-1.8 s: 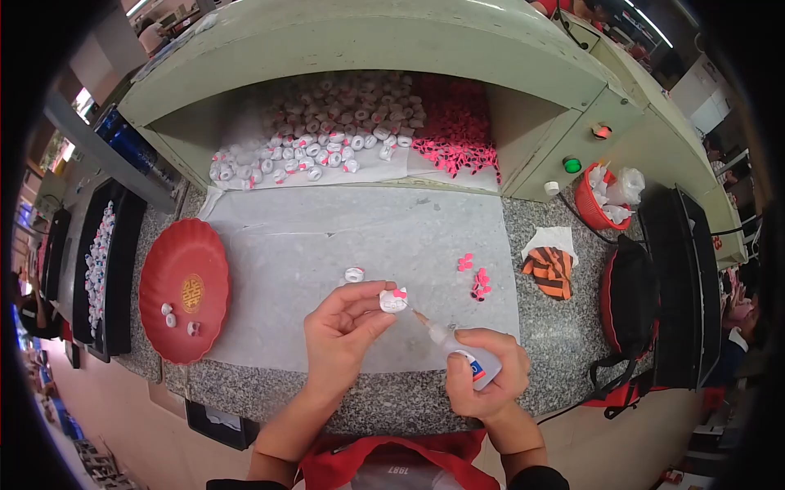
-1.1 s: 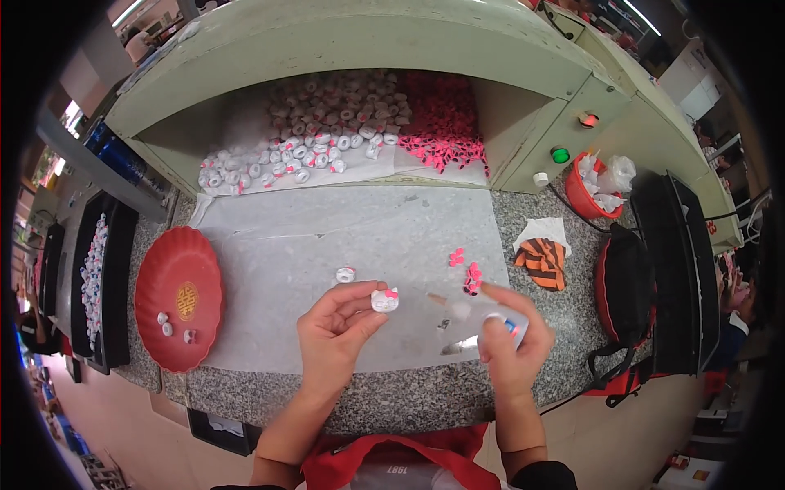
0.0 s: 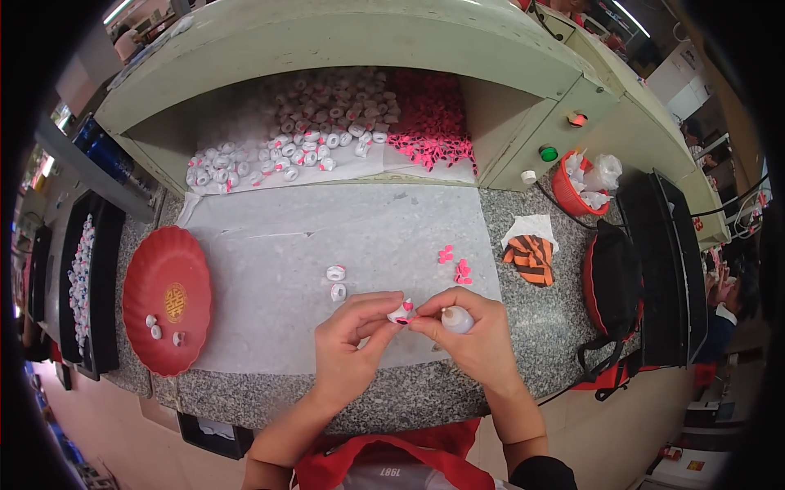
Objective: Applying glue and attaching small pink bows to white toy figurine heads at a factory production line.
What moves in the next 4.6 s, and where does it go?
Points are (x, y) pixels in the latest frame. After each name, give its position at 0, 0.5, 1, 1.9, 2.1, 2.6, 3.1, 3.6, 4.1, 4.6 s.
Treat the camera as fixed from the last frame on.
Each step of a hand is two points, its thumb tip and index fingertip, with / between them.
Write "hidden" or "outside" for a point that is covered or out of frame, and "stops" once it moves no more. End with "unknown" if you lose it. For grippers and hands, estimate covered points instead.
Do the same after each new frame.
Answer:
clear glue bottle: (457, 320) (456, 323) (456, 321) (431, 313) (443, 298) (444, 313) (454, 358) (451, 358) (450, 364) (454, 364)
white toy cat head: (400, 314) (404, 315) (398, 312) (292, 288) (251, 281) (164, 264) stops
white toy cat head: (337, 292) (337, 292) (337, 292) (337, 292) (337, 292) (361, 299) (380, 300) stops
left hand: (393, 326)/(394, 298) (399, 328)/(401, 298) (395, 325)/(396, 295) (284, 303)/(277, 286) (227, 284)/(216, 271) (372, 308)/(371, 283) (384, 316)/(376, 289) stops
right hand: (416, 324)/(424, 316) (416, 326)/(418, 308) (416, 321)/(419, 300) (398, 318)/(401, 304) (411, 305)/(417, 282) (433, 322)/(440, 292) (432, 356)/(448, 331) (428, 356)/(439, 334) (429, 361)/(437, 339) (437, 359)/(442, 338)

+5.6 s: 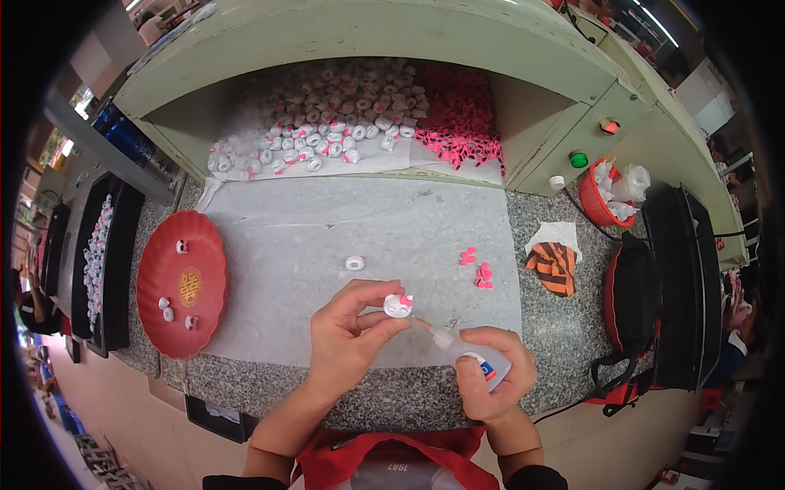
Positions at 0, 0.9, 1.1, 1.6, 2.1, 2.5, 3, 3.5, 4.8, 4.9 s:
clear glue bottle: (478, 359) (498, 294) (502, 293) (461, 320) (461, 310) (463, 320) (468, 321) (473, 324) (474, 368) (470, 385)
white toy cat head: (397, 305) (404, 309) (396, 310) (380, 289) (391, 306) (400, 312) (401, 306) (414, 331) (166, 299) (166, 299)
white toy cat head: (355, 262) (355, 262) (355, 262) (355, 262) (355, 262) (355, 262) (355, 262) (355, 262) (386, 311) (385, 317)
left hand: (402, 323)/(396, 285) (404, 326)/(401, 289) (398, 322)/(395, 287) (392, 306)/(389, 275) (395, 324)/(397, 291) (398, 322)/(404, 292) (397, 310)/(396, 279) (409, 339)/(407, 317) (390, 327)/(385, 294) (389, 331)/(380, 295)
right hand: (467, 355)/(472, 327) (488, 294)/(497, 284) (494, 295)/(502, 285) (410, 324)/(418, 311) (409, 315)/(424, 304) (410, 325)/(419, 300) (417, 322)/(425, 297) (424, 333)/(427, 310) (456, 364)/(474, 334) (451, 382)/(470, 356)

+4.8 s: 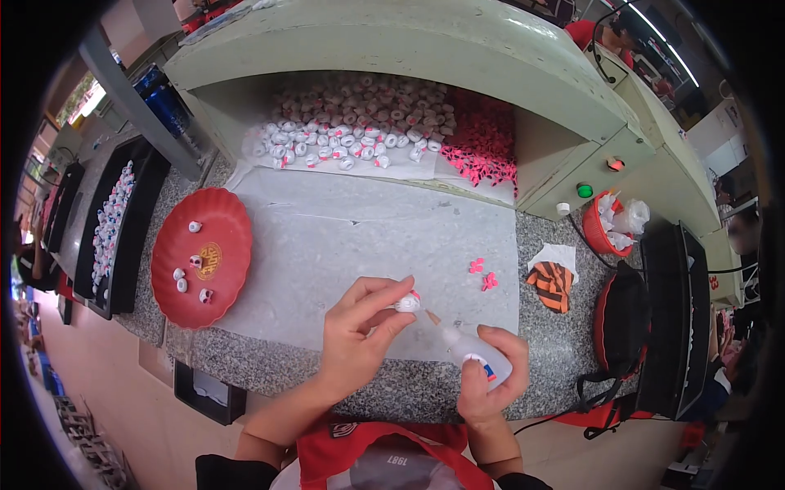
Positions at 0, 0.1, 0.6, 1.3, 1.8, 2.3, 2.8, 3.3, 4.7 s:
clear glue bottle: (478, 359) (475, 372) (469, 377) (469, 381) (473, 382) (478, 380) (519, 333) (491, 288) (509, 319)
small pink bow: hidden hidden hidden hidden hidden hidden hidden (478, 282) (474, 311)
right hand: (462, 355)/(481, 329) (457, 370)/(477, 345) (453, 373)/(474, 352) (455, 375)/(472, 354) (458, 376)/(476, 356) (465, 374)/(480, 354) (520, 332)/(511, 315) (480, 289)/(494, 281) (476, 325)/(476, 308)

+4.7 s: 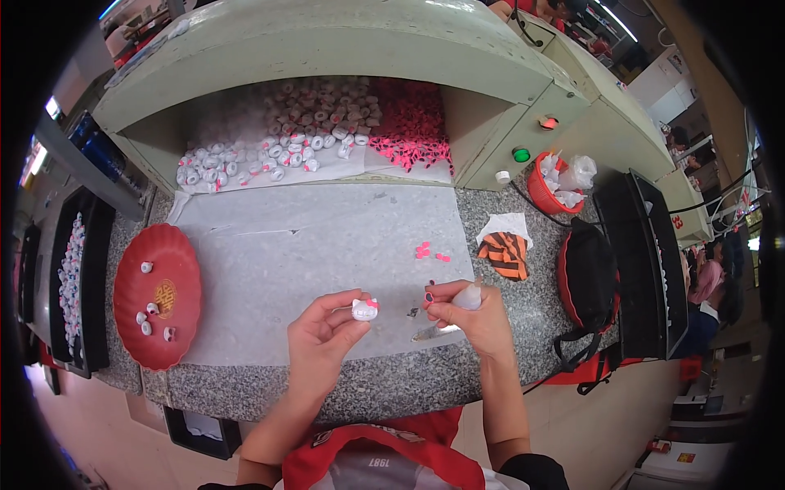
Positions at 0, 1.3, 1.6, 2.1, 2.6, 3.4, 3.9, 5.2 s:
clear glue bottle: (467, 298) (438, 314) (429, 325) (428, 325) (433, 320) (402, 307) (408, 289) hidden
white toy cat head: (364, 309) (388, 323) (382, 319) (382, 318) (383, 317) (362, 317) (152, 278) (152, 278)
small pink bow: (429, 296) (391, 326) (386, 321) (386, 321) (379, 311) hidden hidden hidden
left hand: (364, 325)/(357, 293) (380, 345)/(381, 313) (373, 332)/(374, 304) (373, 329)/(376, 304) (374, 331)/(368, 300) (356, 331)/(351, 309) (244, 200)/(229, 174) (343, 264)/(345, 254)
right hand: (434, 309)/(431, 292) (390, 335)/(407, 320) (385, 337)/(388, 309) (386, 331)/(389, 309) (388, 327)/(392, 309) (365, 319)/(365, 310) (380, 294)/(382, 286) (498, 174)/(501, 180)

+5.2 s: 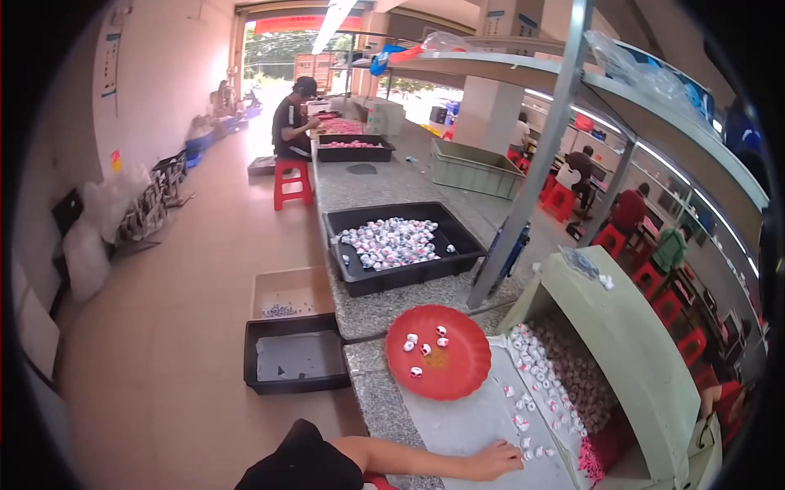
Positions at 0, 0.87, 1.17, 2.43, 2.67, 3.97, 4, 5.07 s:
white toy cat head: hidden (542, 479) (548, 462) (537, 487) (537, 486) stops
handful of white toy cat heads: (527, 441) (535, 425) stops
left hand: (509, 468)/(518, 466) (539, 473)/(549, 474) (539, 460)/(552, 455) outside/(543, 477) outside/(542, 476) stops

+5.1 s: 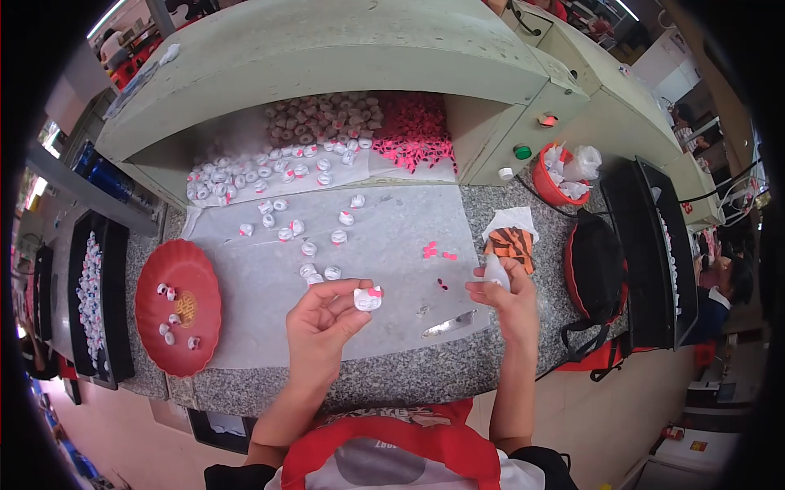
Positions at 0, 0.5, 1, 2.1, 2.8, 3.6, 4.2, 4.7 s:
clear glue bottle: (495, 274) (450, 282) (440, 311) (433, 317) (428, 314) (355, 297) (403, 304) (445, 348)
white toy cat head: (367, 298) (368, 294) (364, 296) (371, 304) (375, 309) (313, 312) (158, 302) (158, 302)
white toy cat head: (308, 249) (308, 249) (308, 249) (308, 249) (308, 249) (308, 249) (307, 245) (352, 299)
small pink bow: (442, 284) (416, 299) (387, 314) (382, 302) (375, 301) hidden hidden hidden
left hand: (367, 316)/(357, 285) (365, 310)/(356, 279) (370, 309)/(361, 281) (371, 315)/(370, 287) (373, 316)/(365, 284) (314, 321)/(309, 304) (317, 256)/(307, 240) (359, 315)/(341, 270)
right hand: (489, 281)/(486, 270) (442, 286)/(452, 274) (398, 319)/(398, 306) (390, 313)/(393, 298) (386, 322)/(390, 301) (326, 315)/(327, 304) (382, 307)/(392, 285) (432, 355)/(444, 323)

